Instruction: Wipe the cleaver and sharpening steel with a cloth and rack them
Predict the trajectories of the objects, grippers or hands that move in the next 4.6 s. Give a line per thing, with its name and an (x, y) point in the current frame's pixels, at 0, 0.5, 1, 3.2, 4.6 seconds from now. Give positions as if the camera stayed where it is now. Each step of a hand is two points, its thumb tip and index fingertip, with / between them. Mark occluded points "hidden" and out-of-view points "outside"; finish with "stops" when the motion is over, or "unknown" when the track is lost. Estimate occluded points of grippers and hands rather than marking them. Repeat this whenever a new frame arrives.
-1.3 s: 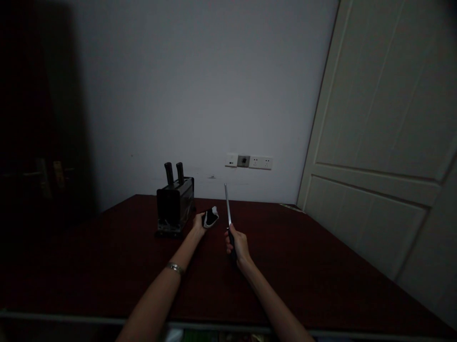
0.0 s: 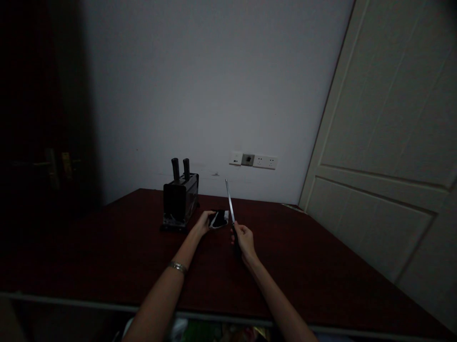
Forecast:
black cloth with white edge: (219, 219) (228, 219) (235, 221) (227, 216) hidden
left hand: (216, 213)/(219, 213) (227, 216)/(230, 215) (234, 225)/(236, 222) (228, 210)/(227, 212) unknown

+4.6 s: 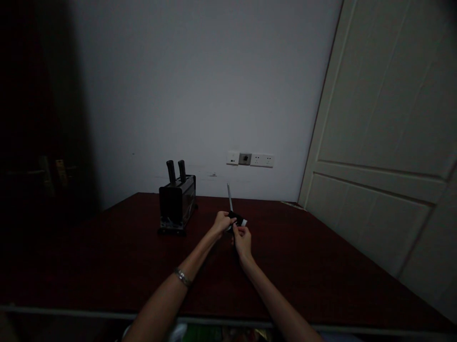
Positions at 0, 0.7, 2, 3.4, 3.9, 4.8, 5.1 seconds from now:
sharpening steel with black handle: (232, 215) (232, 220) (235, 211) hidden (236, 199) stops
black cloth with white edge: hidden (229, 190) (216, 216) (242, 210) (243, 212) (239, 213) (232, 212)

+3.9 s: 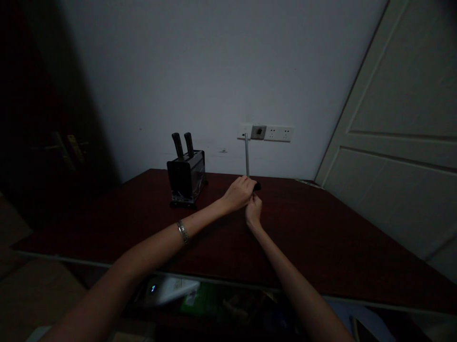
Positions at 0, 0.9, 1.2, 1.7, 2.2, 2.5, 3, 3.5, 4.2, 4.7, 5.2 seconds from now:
black cloth with white edge: (255, 187) (251, 187) (243, 187) (229, 174) (235, 184) (234, 184) (236, 192) (226, 180) (240, 185) (229, 185) (237, 184)
left hand: (251, 191)/(255, 187) (248, 191)/(253, 187) (241, 188)/(243, 184) (230, 177)/(231, 174) (234, 185)/(237, 183) (235, 185)/(237, 182) (236, 194)/(238, 192) (227, 182)/(228, 178) (240, 187)/(240, 183) (230, 186)/(230, 184) (238, 187)/(239, 183)
right hand: (250, 192)/(245, 194) (249, 190)/(246, 199) (248, 190)/(244, 199) (252, 188)/(242, 195) (247, 190)/(241, 198) (247, 191)/(242, 199) (245, 191)/(242, 200) (240, 192)/(242, 195) (247, 191)/(245, 200) (247, 191)/(240, 195) (240, 192)/(243, 195)

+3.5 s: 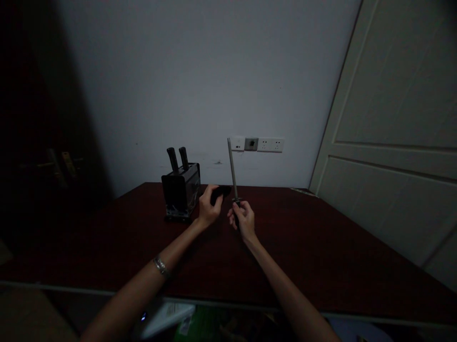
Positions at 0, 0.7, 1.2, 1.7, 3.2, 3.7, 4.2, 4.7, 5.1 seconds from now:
black cloth with white edge: (220, 193) (233, 198) (224, 197) (231, 197) (223, 195) (234, 201) (223, 193) (223, 194) (224, 190)
left hand: (221, 195)/(222, 191) (234, 199)/(233, 196) (224, 198)/(225, 197) (232, 200)/(233, 196) (222, 195)/(224, 194) (233, 203)/(234, 199) (223, 196)/(224, 192) (220, 195)/(222, 193) (223, 192)/(223, 187)

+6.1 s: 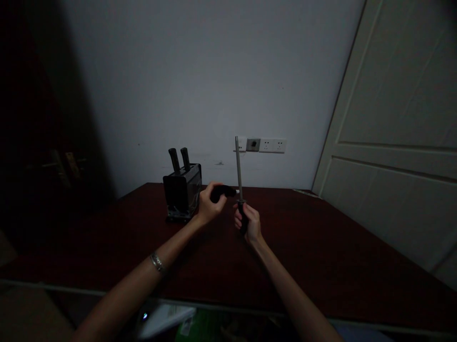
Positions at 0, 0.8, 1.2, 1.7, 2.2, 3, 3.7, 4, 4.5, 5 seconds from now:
sharpening steel with black handle: (240, 189) (241, 189) (237, 188) (238, 187) (242, 189) (241, 192) (237, 192) (238, 189) (234, 188) (250, 189)
black cloth with white edge: (223, 192) (228, 198) (226, 197) (236, 200) (218, 189) (227, 195) (227, 200) (224, 190) (237, 203) (231, 207)
left hand: (225, 196)/(225, 189) (227, 199)/(231, 195) (225, 198)/(228, 193) (233, 202)/(237, 197) (219, 193)/(220, 187) (226, 198)/(230, 194) (228, 203)/(232, 201) (225, 195)/(228, 190) (238, 207)/(242, 202) (226, 213)/(233, 207)
right hand: (243, 204)/(237, 209) (246, 205)/(237, 210) (236, 207)/(237, 209) (238, 207)/(238, 210) (246, 204)/(235, 209) (245, 206)/(236, 217) (243, 205)/(236, 217) (243, 204)/(237, 212) (237, 208)/(235, 211) (251, 199)/(244, 204)

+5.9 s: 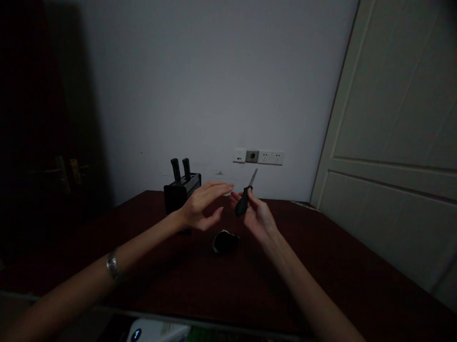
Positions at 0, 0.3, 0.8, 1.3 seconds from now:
sharpening steel with black handle: (248, 190) (237, 192) (220, 158) (185, 78)
left hand: (221, 211)/(235, 191) (233, 215)/(242, 188) (219, 158)/(223, 145) (186, 35)/(181, 39)
right hand: (246, 189)/(242, 193) (237, 189)/(230, 190) (238, 163)/(210, 175) (238, 203)/(224, 213)

